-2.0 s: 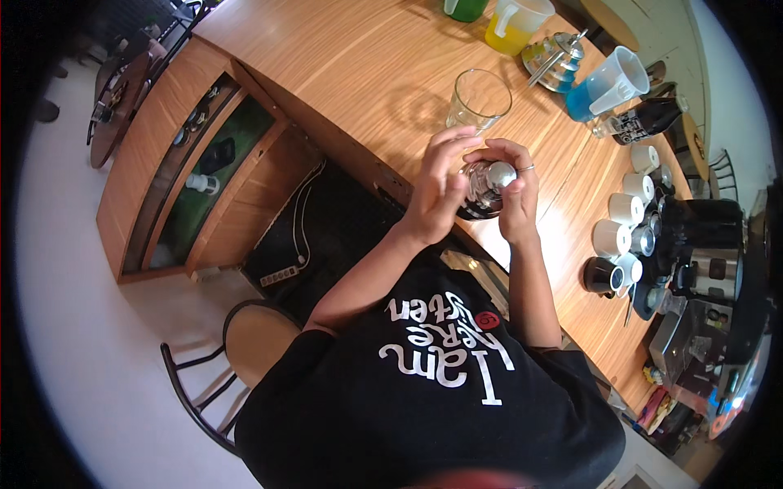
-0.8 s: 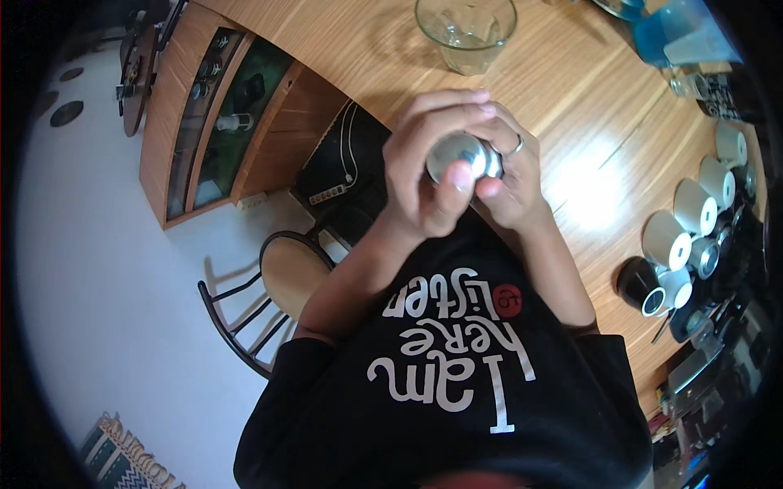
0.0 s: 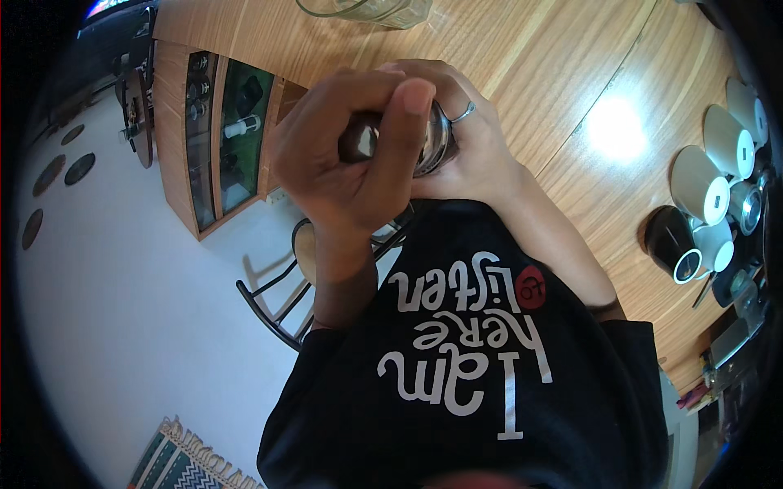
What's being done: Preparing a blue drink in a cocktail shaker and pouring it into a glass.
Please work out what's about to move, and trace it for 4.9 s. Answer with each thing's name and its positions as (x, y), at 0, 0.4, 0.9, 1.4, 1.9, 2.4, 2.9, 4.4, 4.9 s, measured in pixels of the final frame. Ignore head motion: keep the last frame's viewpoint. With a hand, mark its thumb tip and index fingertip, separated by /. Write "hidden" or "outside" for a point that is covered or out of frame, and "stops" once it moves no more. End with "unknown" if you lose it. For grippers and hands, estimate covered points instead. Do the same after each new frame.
steel cocktail shaker: (410, 137) (412, 112) (406, 123) (387, 167) (284, 334) (296, 383) (285, 383) (296, 332) (310, 321)
left hand: (404, 79)/(401, 89) (450, 129)/(425, 117) (442, 113)/(387, 82) (416, 157)/(377, 141) (257, 348)/(248, 345) (283, 396)/(271, 392) (271, 397)/(266, 400) (292, 353)/(290, 323) (313, 338)/(309, 311)
right hand: (383, 182)/(397, 72) (399, 177)/(384, 77) (408, 177)/(403, 66) (395, 205)/(376, 102) (357, 342)/(274, 286) (330, 367)/(278, 359) (321, 365)/(270, 359) (275, 332)/(283, 326) (332, 334)/(289, 331)

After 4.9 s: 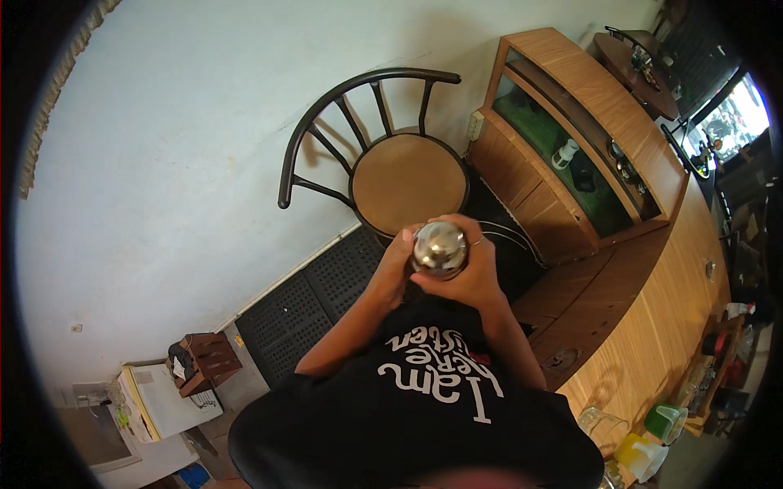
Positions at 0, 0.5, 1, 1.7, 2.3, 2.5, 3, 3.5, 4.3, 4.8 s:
steel cocktail shaker: (438, 249) (451, 234) (435, 247) (473, 226) (419, 225) (377, 214) (270, 272) (210, 330) (199, 299) (237, 304)
left hand: (406, 227)/(433, 227) (379, 230)/(387, 229) (387, 237)/(395, 235) (411, 225)/(435, 225) (362, 249)/(396, 224) (318, 252)/(348, 236) (272, 320)/(264, 276) (261, 355)/(229, 322) (250, 325)/(224, 295) (277, 316)/(231, 312)
right hand: (416, 279)/(443, 217) (425, 249)/(461, 210) (416, 260)/(446, 212) (446, 252)/(476, 197) (417, 228)/(425, 175) (364, 233)/(373, 183) (264, 274)/(259, 228) (193, 340)/(173, 311) (184, 318)/(167, 287) (251, 332)/(213, 276)

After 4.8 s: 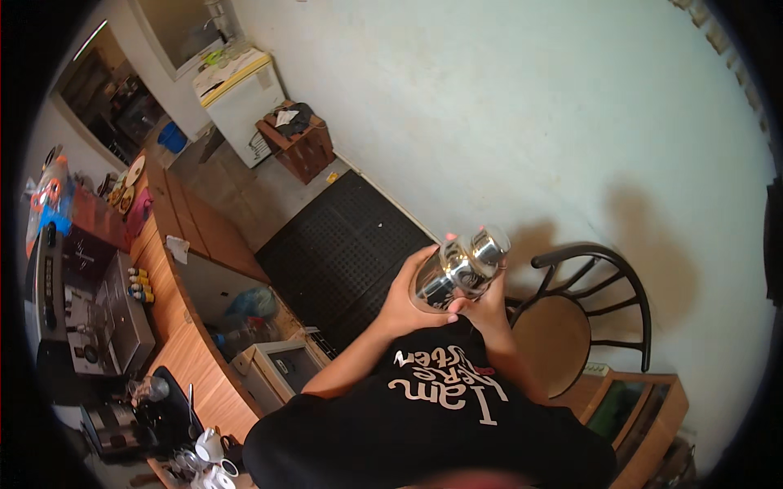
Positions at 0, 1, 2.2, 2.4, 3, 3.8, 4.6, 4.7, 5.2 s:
steel cocktail shaker: (459, 269) (455, 245) (508, 244) (507, 245) (485, 259) (489, 257) (485, 260) (486, 249) (479, 247)
left hand: (454, 315)/(435, 249) (453, 291)/(418, 245) (415, 270)/(406, 242) (419, 266)/(421, 248) (421, 266)/(431, 265) (422, 266)/(434, 267) (418, 264)/(429, 266) stops
right hand: (450, 315)/(481, 231) (421, 287)/(494, 215) (474, 258)/(543, 217) (476, 260)/(542, 214) (472, 267)/(523, 215) (482, 273)/(522, 209) (476, 271)/(519, 210) (467, 272)/(523, 208) (459, 263)/(516, 203)

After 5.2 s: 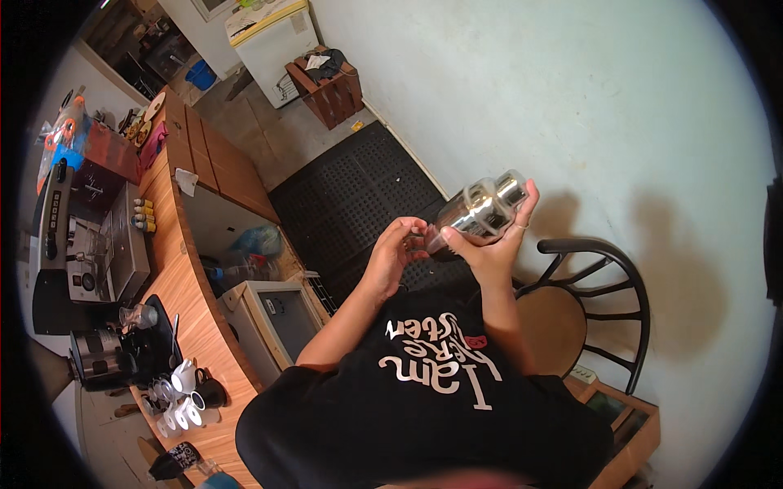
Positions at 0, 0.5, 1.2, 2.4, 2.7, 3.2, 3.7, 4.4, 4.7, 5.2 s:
steel cocktail shaker: (477, 215) (488, 227) (481, 250) (368, 418) (364, 431) (375, 425) (381, 425) (382, 429) (382, 427) (386, 424)
left hand: (407, 221)/(422, 225) (422, 231)/(435, 234) (404, 278)/(415, 277) (330, 414)/(342, 401) (331, 416)/(344, 402) (335, 417)/(361, 401) (341, 415)/(363, 401) stops
right hand: (452, 228)/(528, 175) (483, 234)/(534, 183) (476, 260)/(523, 199) (362, 432)/(380, 380) (361, 443)/(372, 397) (370, 436)/(384, 396) (378, 445)/(393, 378) (379, 451)/(392, 373) (378, 447)/(394, 379) (385, 444)/(398, 373)

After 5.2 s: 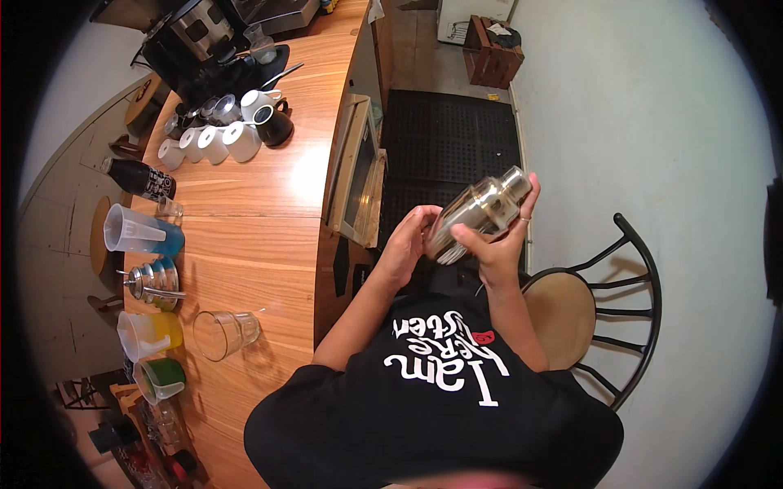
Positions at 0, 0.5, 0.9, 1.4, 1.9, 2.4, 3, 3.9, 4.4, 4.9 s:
steel cocktail shaker: (477, 216) (475, 222) (477, 218) (482, 213) (491, 210) (490, 210) (461, 222) (429, 235) (433, 229) (420, 234)
left hand: (418, 207)/(443, 212) (416, 207)/(439, 212) (414, 207)/(436, 211) (403, 205)/(425, 208) (401, 203)/(424, 207) (400, 204)/(421, 208) (384, 211)/(402, 210) (362, 235)/(374, 227) stops
right hand: (469, 230)/(524, 174) (477, 224)/(516, 176) (486, 216)/(506, 172) (464, 221)/(534, 173) (466, 223)/(535, 180) (457, 229)/(534, 184) (443, 238)/(512, 178) (443, 221)/(428, 191) (435, 230)/(476, 174) (414, 241)/(460, 177)

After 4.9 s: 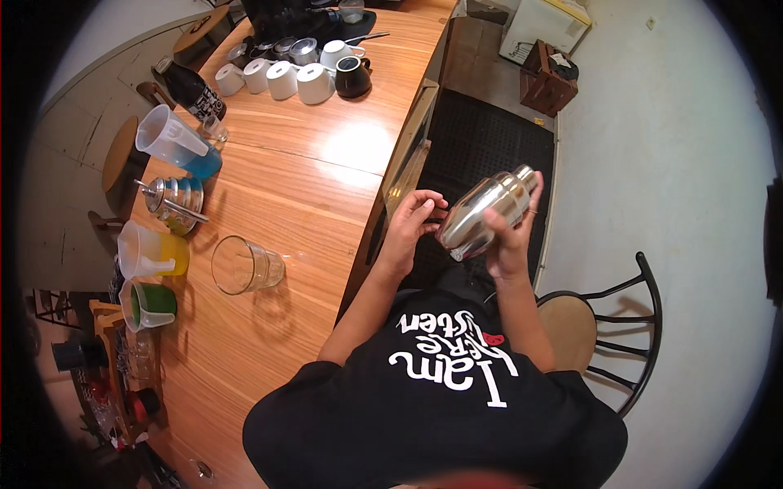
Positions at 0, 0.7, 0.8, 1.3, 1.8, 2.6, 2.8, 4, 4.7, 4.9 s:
steel cocktail shaker: (487, 213) (452, 187) (434, 180) (341, 178) (326, 174) hidden hidden (314, 152) hidden hidden
left hand: (428, 201)/(438, 198) (412, 194)/(414, 180) (415, 206)/(400, 174) (376, 203)/(325, 155) (362, 189)/(308, 163) (345, 165)/(301, 155) (353, 165)/(306, 150) (351, 149)/(298, 140) (346, 146)/(313, 135) (357, 155)/(318, 137)
right hand: (487, 215)/(531, 173) (431, 207)/(482, 148) (411, 214)/(458, 142) (347, 215)/(346, 133) (333, 171)/(311, 142) (290, 161)/(308, 151) (293, 167)/(309, 156) (286, 168)/(329, 133) (302, 147)/(321, 144) (304, 153)/(322, 145)

